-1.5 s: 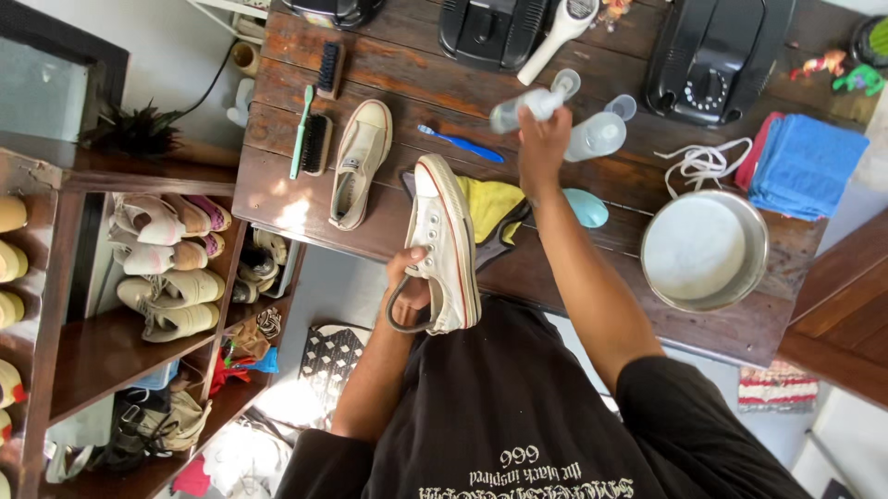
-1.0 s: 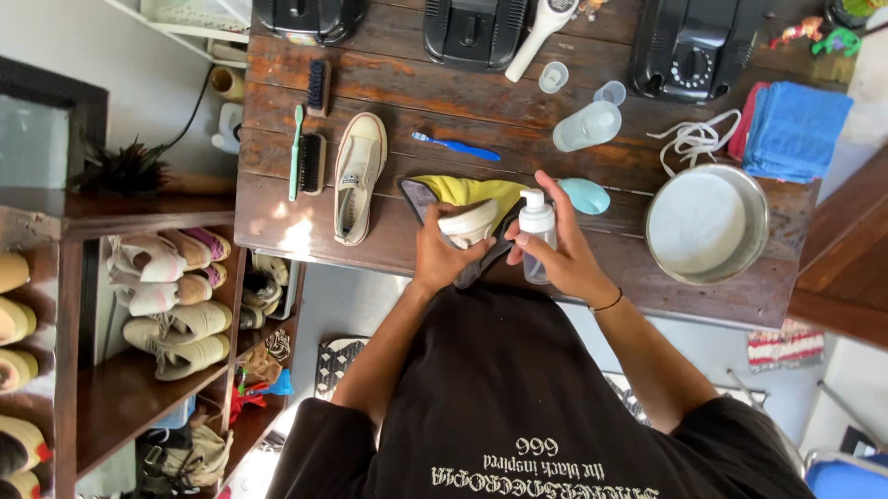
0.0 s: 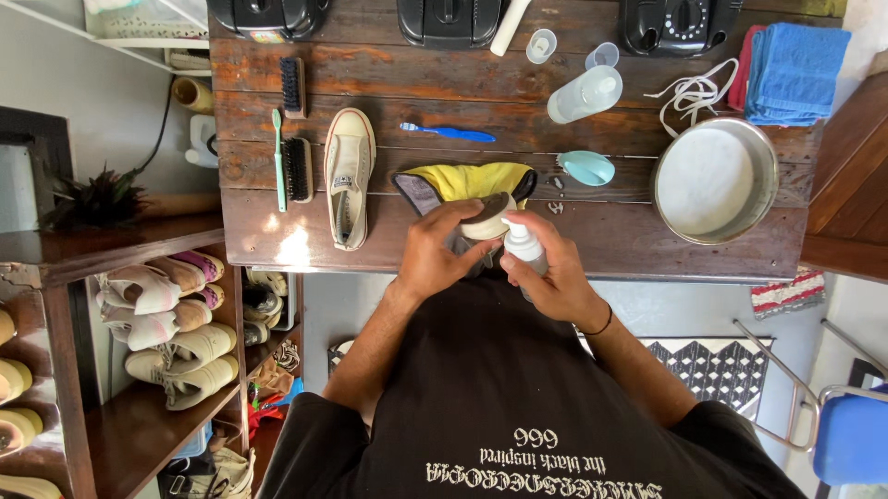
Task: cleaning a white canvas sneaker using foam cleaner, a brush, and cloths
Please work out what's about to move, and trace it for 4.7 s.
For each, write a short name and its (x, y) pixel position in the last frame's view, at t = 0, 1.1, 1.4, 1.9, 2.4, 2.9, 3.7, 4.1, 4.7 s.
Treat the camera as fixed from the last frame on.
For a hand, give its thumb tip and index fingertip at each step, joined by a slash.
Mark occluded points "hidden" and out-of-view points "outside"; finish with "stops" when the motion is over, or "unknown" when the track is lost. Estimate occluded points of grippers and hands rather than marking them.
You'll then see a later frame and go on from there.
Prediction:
white canvas sneaker: (483, 222) (466, 224) (450, 232) (439, 236) (433, 243) (429, 250) (493, 221) (519, 213) (531, 231)
foam cleaner pump bottle: (524, 252) (518, 248) (498, 255) (490, 248) (487, 243) (502, 182) (504, 106) stops
teal scrub brush: (587, 168) (587, 168) (587, 168) (587, 168) (587, 168) (587, 168) (580, 171) (720, 183) (706, 180)
left hand: (496, 240)/(481, 207) (474, 250)/(455, 217) (452, 259)/(436, 225) (435, 269)/(418, 236) (418, 276)/(400, 246) (433, 274)/(415, 237) (506, 235)/(488, 190) (527, 237)/(520, 194) (527, 253)/(521, 214)
right hand: (506, 260)/(507, 219) (504, 253)/(500, 220) (487, 260)/(477, 226) (479, 247)/(468, 215) (476, 236)/(466, 209) (496, 194)/(502, 145) (590, 182)/(596, 158) (724, 186)/(744, 166) (712, 187)/(726, 169)

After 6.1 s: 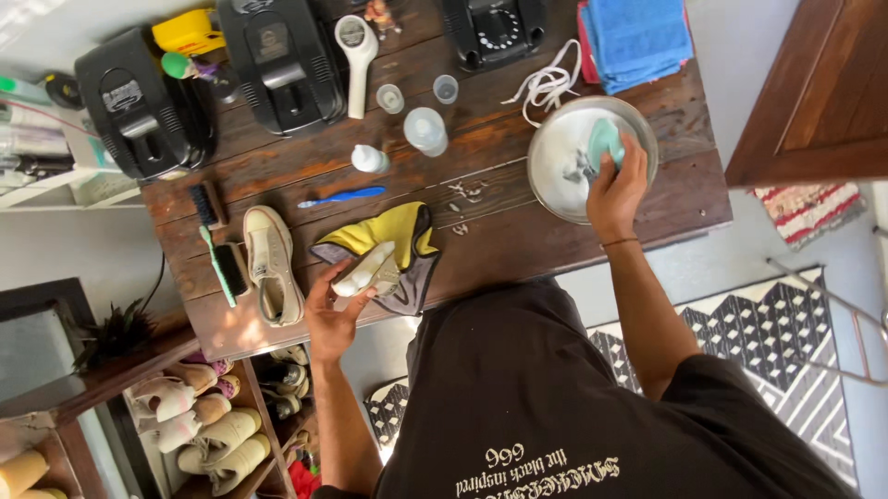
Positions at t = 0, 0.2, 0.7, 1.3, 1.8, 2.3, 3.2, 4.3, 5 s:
white canvas sneaker: (366, 272) (354, 278) (343, 282) (338, 284) (353, 268) (360, 266) (362, 273) (363, 273) (350, 289)
teal scrub brush: (602, 147) (538, 164) (366, 229) (390, 228) (364, 265) (340, 276) (346, 269) (337, 265) (378, 252)
left hand: (376, 290)/(344, 263) (368, 297)/(336, 266) (355, 302)/(327, 271) (359, 301)/(326, 277) (372, 277)/(340, 257) (375, 272)/(350, 259) (382, 284)/(353, 271) (379, 284)/(350, 252) (366, 297)/(341, 262)
right hand: (609, 153)/(624, 135) (555, 168)/(564, 147) (382, 230)/(381, 214) (410, 213)/(410, 212) (389, 257)/(416, 260) (349, 306)/(376, 301) (353, 294)/(382, 284) (344, 286)/(385, 276) (393, 231)/(423, 240)

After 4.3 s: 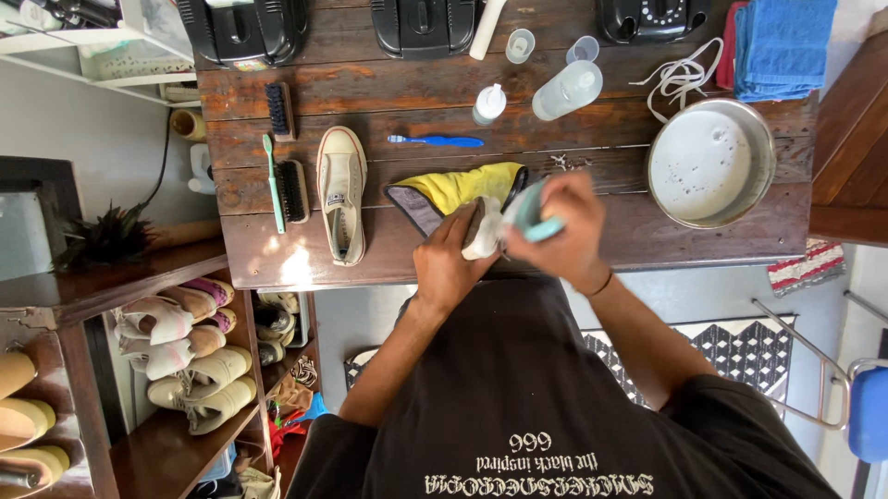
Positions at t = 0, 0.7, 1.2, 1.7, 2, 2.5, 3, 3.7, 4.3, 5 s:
white canvas sneaker: (483, 230) (478, 244) (462, 248) (449, 270) (454, 252) (434, 257) (445, 257) (441, 257) (423, 269) (434, 259)
teal scrub brush: (530, 213) (534, 212) (497, 210) (470, 221) (490, 197) (459, 227) (479, 210) (472, 223) (459, 240) (461, 236)
left hand: (493, 246)/(478, 204) (496, 256)/(474, 213) (476, 268)/(460, 228) (466, 284)/(449, 239) (456, 282)/(440, 242) (450, 275)/(435, 240) (449, 283)/(436, 240) (456, 287)/(447, 243) (446, 283)/(431, 243) (452, 273)/(435, 233)
right hand: (498, 240)/(544, 238) (537, 192)/(563, 209) (478, 222)/(509, 225) (466, 212)/(490, 214) (476, 195)/(495, 207) (454, 225)/(476, 231) (465, 212)/(479, 221) (464, 226)/(487, 231) (455, 228)/(475, 234) (457, 231)/(476, 239)

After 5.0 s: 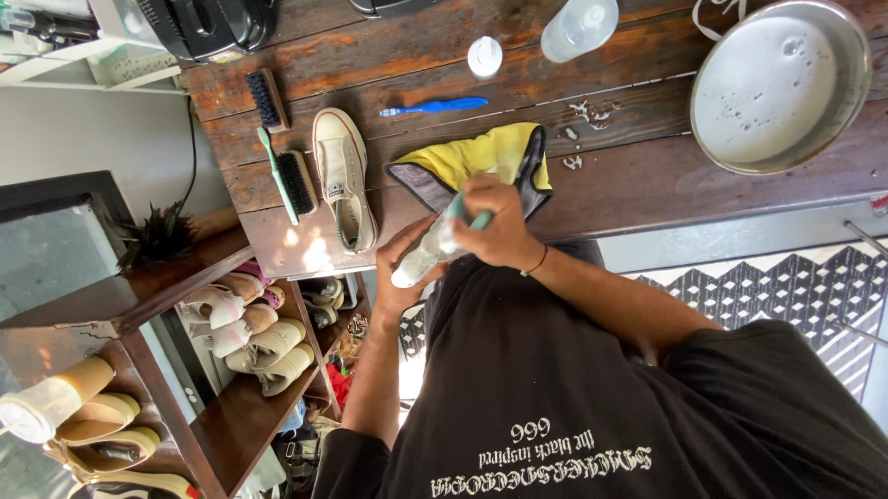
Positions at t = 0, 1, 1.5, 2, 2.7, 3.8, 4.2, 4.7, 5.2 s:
white canvas sneaker: (431, 247) (433, 257) (450, 239) (445, 246) (448, 244) (476, 222) (481, 226) (470, 228) (473, 223)
teal scrub brush: (461, 216) (458, 224) (486, 178) (474, 189) (485, 185) (495, 253) (514, 207) (496, 229) (504, 196)
left hand: (451, 261)/(430, 218) (460, 269)/(443, 220) (458, 268)/(440, 225) (460, 269)/(443, 222) (456, 268)/(439, 220) (498, 234)/(480, 200) (495, 236)/(478, 206) (493, 247)/(467, 205) (485, 241)/(464, 206)
right hand: (456, 211)/(478, 217) (454, 212)/(481, 218) (472, 181)/(497, 193) (467, 186)/(492, 192) (482, 177)/(504, 189) (488, 258)/(532, 259) (491, 236)/(528, 231) (485, 224)/(518, 228) (484, 223)/(519, 228)

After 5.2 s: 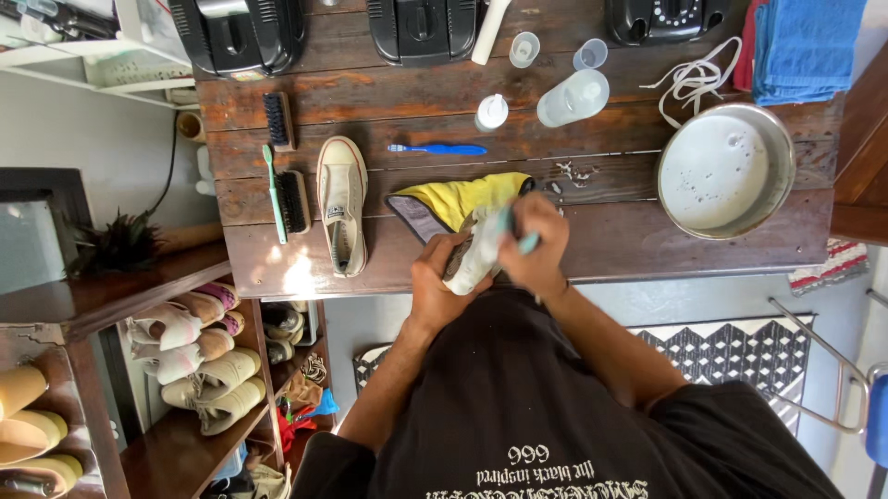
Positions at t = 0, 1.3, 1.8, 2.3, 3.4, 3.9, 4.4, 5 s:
white canvas sneaker: (475, 252) (510, 227) (506, 232) (504, 240) (498, 240) (520, 224) (541, 212) (533, 224)
teal scrub brush: (509, 229) (521, 268) (524, 270) (533, 258) (540, 233) (535, 258) (538, 259) (582, 224)
left hand: (485, 270)/(468, 235) (509, 238)/(513, 211) (505, 244)/(510, 214) (513, 252)/(511, 216) (512, 253)/(498, 213) (522, 217)/(519, 186) (521, 211)/(544, 179) (519, 221)/(537, 186)
right hand: (490, 250)/(520, 259) (513, 281)/(548, 294) (513, 279)/(551, 290) (518, 269)/(549, 284) (523, 237)/(556, 252) (525, 262)/(563, 280) (530, 255)/(557, 265) (542, 240)/(574, 258)

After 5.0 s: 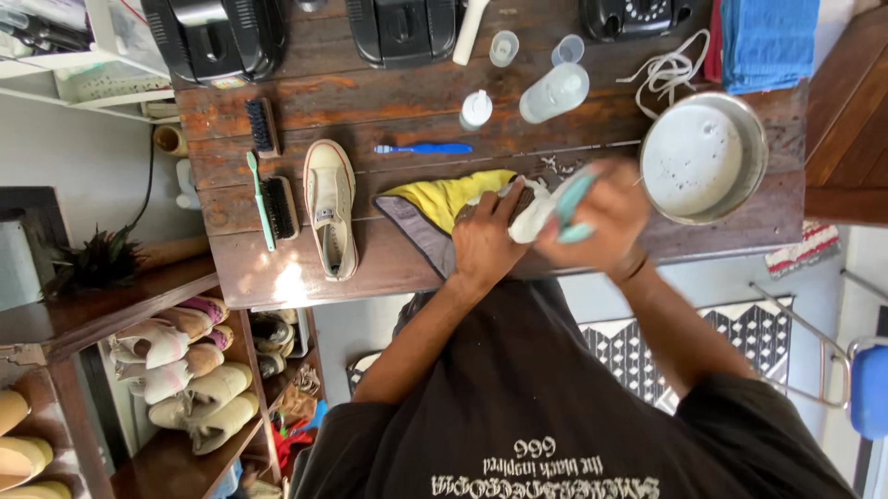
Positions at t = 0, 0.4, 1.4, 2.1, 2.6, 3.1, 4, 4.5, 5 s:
white canvas sneaker: (523, 211) (519, 206) (424, 271) (437, 264) (430, 271) (441, 258) (430, 254) (443, 248) (439, 249)
teal scrub brush: (572, 205) (543, 228) (454, 231) (476, 199) (458, 239) (480, 201) (465, 221) (482, 190) (482, 195)
left hand: (509, 209)/(525, 173) (516, 217)/(523, 168) (443, 295)/(422, 253) (442, 302)/(423, 256) (445, 276)/(436, 246) (445, 278)/(432, 246) stops
right hand: (533, 224)/(566, 239) (521, 231)/(560, 240) (447, 229)/(469, 235) (458, 203)/(481, 208) (451, 225)/(479, 232) (463, 205)/(481, 213) (453, 218)/(486, 226) (469, 185)/(492, 199) (465, 191)/(490, 205)

